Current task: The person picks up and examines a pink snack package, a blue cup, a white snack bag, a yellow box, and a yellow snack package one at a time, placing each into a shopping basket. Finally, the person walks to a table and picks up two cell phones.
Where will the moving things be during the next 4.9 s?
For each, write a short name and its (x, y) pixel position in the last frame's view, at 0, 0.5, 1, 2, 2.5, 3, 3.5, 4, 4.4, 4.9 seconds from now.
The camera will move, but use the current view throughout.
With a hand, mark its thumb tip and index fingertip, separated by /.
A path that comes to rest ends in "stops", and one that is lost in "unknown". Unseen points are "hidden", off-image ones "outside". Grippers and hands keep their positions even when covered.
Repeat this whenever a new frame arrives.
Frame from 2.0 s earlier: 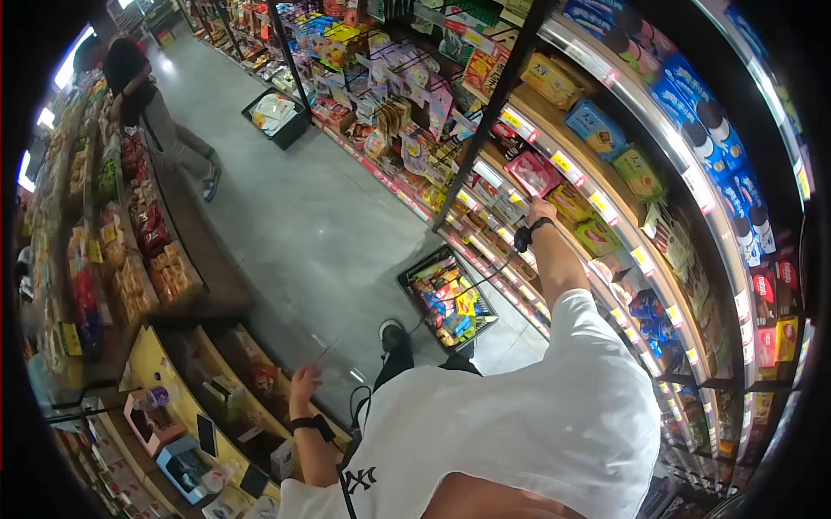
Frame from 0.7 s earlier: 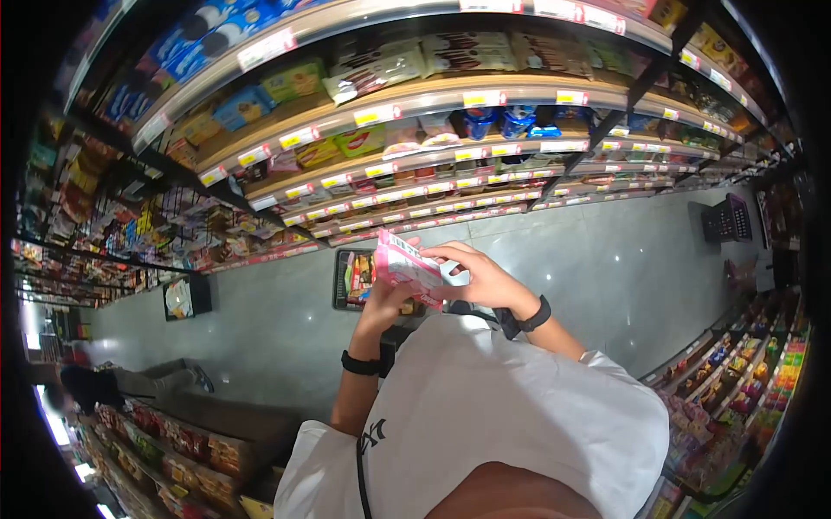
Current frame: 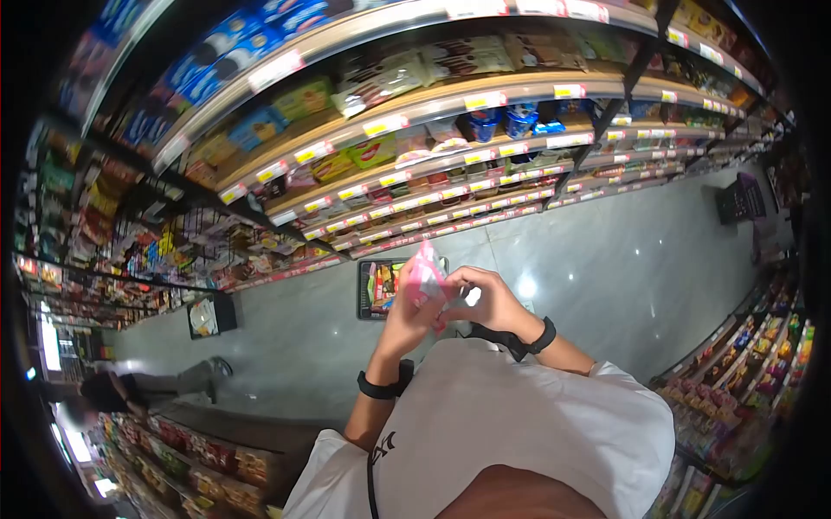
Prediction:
pink snack package: (427, 279) (301, 357) (291, 309) (241, 299) (245, 318) (302, 359) (335, 374) (293, 334) (272, 317) (351, 367)
left hand: (437, 298)/(424, 262) (323, 380)/(318, 365) (293, 328)/(295, 321) (236, 307)/(242, 297) (239, 323)/(246, 311) (295, 363)/(302, 353) (327, 377)/(336, 364) (285, 335)/(299, 323) (272, 312)/(279, 309) (347, 363)/(356, 352)
right hand: (446, 316)/(449, 289) (326, 370)/(330, 364) (314, 324)/(311, 319) (249, 281)/(252, 272) (255, 305)/(258, 294) (319, 347)/(322, 335) (360, 365)/(364, 355) (314, 331)/(320, 323) (282, 324)/(297, 319) (360, 375)/(374, 368)

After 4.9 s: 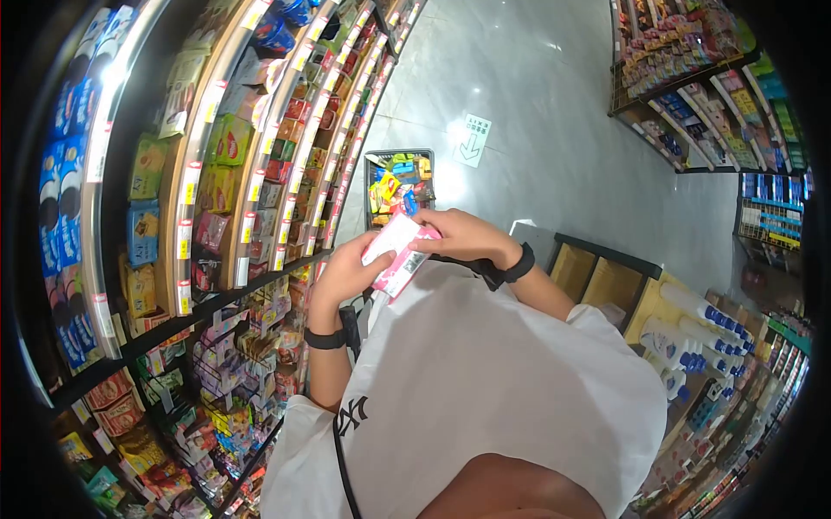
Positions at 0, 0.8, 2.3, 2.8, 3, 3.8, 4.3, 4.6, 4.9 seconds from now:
pink snack package: (400, 254) (384, 183) (370, 79) (448, 111) (446, 128) (442, 116) stops
left hand: (393, 258)/(389, 244) (377, 209)/(379, 193) (362, 97)/(364, 76) (452, 133)/(439, 122) (443, 162)/(442, 159) (379, 224)/(383, 221) (360, 20)/(353, 14) unknown
right hand: (414, 247)/(417, 233) (403, 189)/(399, 168) (379, 70)/(391, 71) (452, 105)/(450, 106) (449, 125)/(453, 126) (516, 155)/(514, 154) (499, 107)/(496, 113) (504, 71)/(502, 76) (496, 79)/(494, 85)

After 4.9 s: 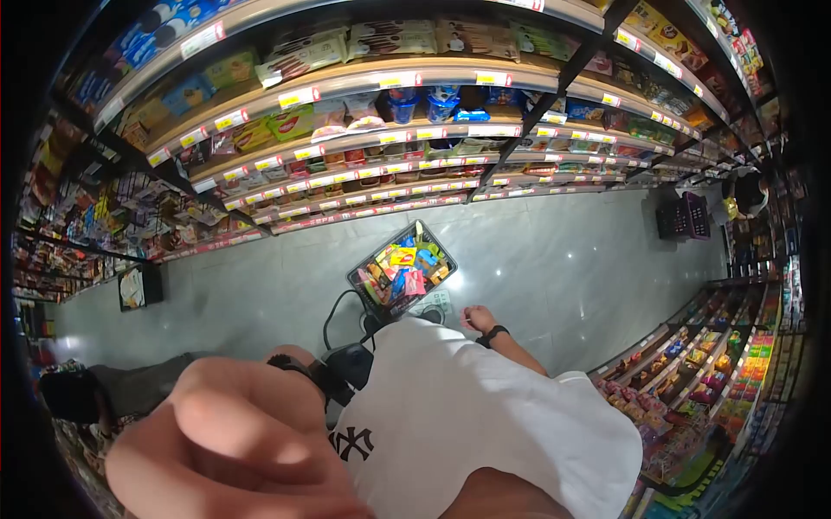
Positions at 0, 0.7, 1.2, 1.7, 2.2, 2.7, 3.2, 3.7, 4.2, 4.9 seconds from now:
blue cookie cup: (501, 100) (501, 100) (501, 100) (477, 92) (506, 168) (440, 278) (351, 354) (337, 367) (339, 364) (345, 362)
left hand: (234, 485)/(260, 487) (424, 250)/(419, 247) (418, 265)/(417, 266) (414, 280)/(412, 281) (445, 245)/(441, 241) (456, 311)/(399, 248) (352, 353)/(334, 329) (320, 365)/(331, 344) (317, 359)/(329, 342) (346, 361)/(310, 332)
right hand: (464, 311)/(459, 312) (459, 248)/(454, 248) (444, 100)/(468, 100) (466, 85)/(475, 79) (494, 175)/(501, 169) (440, 277)/(428, 244) (390, 352)/(370, 306) (374, 371)/(361, 322) stops

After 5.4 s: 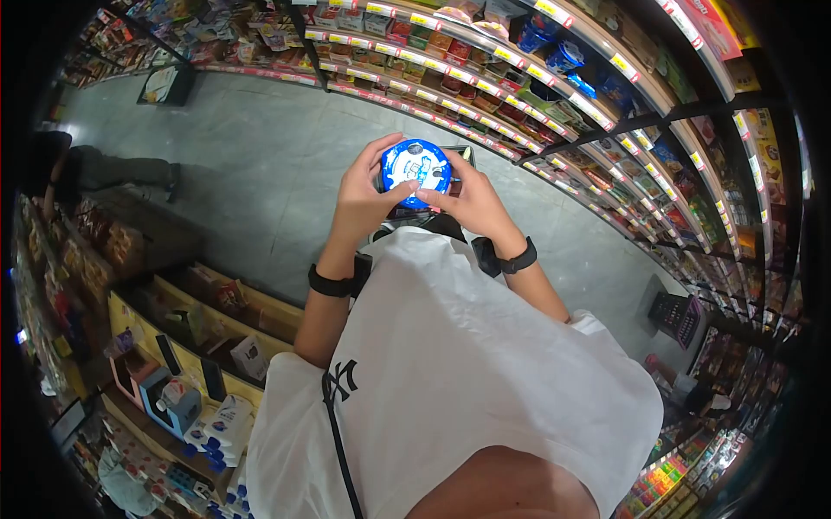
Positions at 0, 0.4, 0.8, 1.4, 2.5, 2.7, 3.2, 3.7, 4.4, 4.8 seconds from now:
blue cookie cup: (415, 174) (491, 148) (510, 148) (458, 151) stops
left hand: (417, 181)/(402, 140) (461, 155)/(452, 139) (485, 167)/(471, 153) (457, 175)/(444, 160) (497, 138)/(494, 136) (514, 136)/(511, 132) (522, 139)/(516, 135) (481, 151)/(480, 146) (497, 134)/(498, 131) (506, 134)/(506, 131)
right hand: (421, 195)/(431, 154) (485, 172)/(487, 136) (507, 165)/(505, 149) (461, 170)/(464, 161) (548, 107)/(558, 101) (556, 53)/(579, 49) (545, 23)/(548, 22) (558, 25)/(560, 23) (564, 39)/(564, 37) (566, 37)/(573, 36)

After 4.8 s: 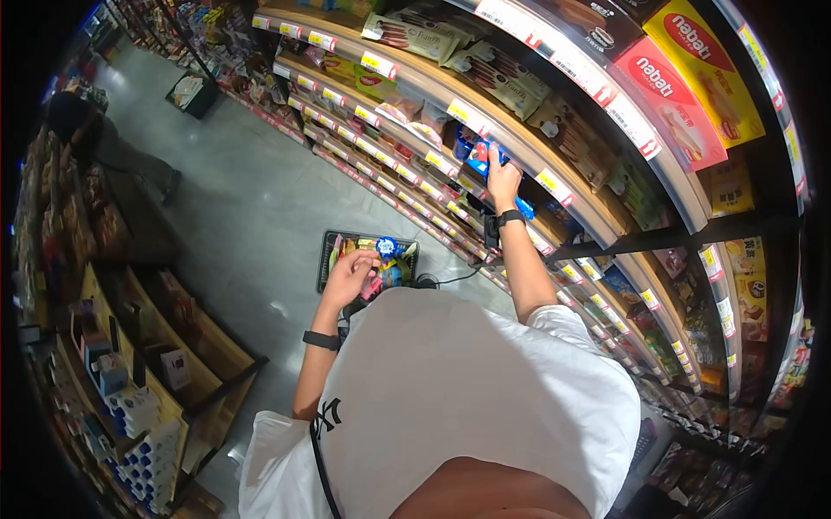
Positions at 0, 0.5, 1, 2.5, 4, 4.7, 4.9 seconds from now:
blue cookie cup with pink print: (486, 160) (477, 198) (377, 245) (289, 280) (370, 272) (377, 246) (379, 242)
left hand: (370, 259)/(377, 254) (383, 273)/(382, 254) (364, 250)/(361, 227) (264, 289)/(272, 269) (370, 281)/(361, 277) (367, 272)/(365, 262) (361, 279)/(363, 277)
right hand: (490, 147)/(508, 145) (480, 188)/(494, 192) (402, 232)/(412, 266) (308, 261)/(326, 293) (379, 275)/(382, 270) (386, 255)/(391, 258) (404, 262)/(411, 261)

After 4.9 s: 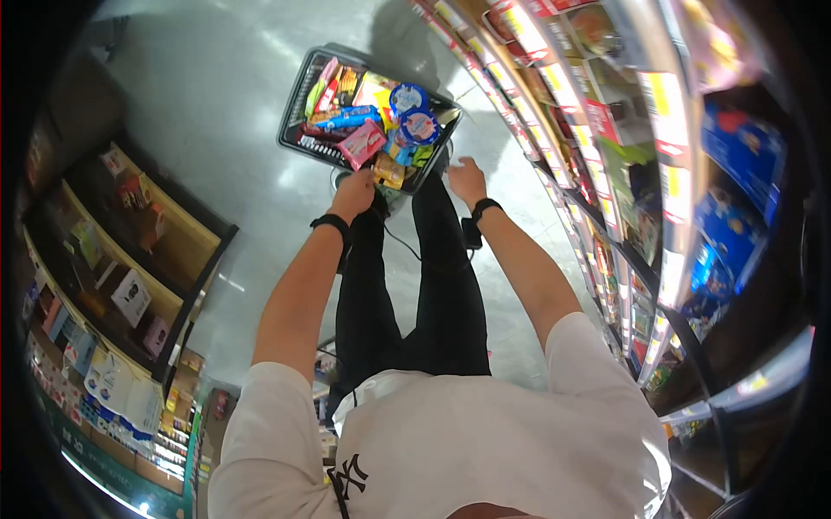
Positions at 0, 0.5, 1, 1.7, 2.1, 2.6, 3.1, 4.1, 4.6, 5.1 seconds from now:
white snack bag: (721, 33) (721, 33) (721, 33) (719, 30) hidden hidden outside hidden hidden hidden
left hand: (369, 182)/(374, 175) (278, 271)/(284, 245) (193, 410)/(183, 387) (181, 417)/(174, 378) (124, 377)/(116, 331) (100, 421)/(69, 333) outside outside unknown
right hand: (449, 166)/(460, 161) (510, 251)/(505, 249) (474, 241)/(468, 236) (701, 30)/(689, 76) (766, 112)/(747, 124) outside outside outside unknown

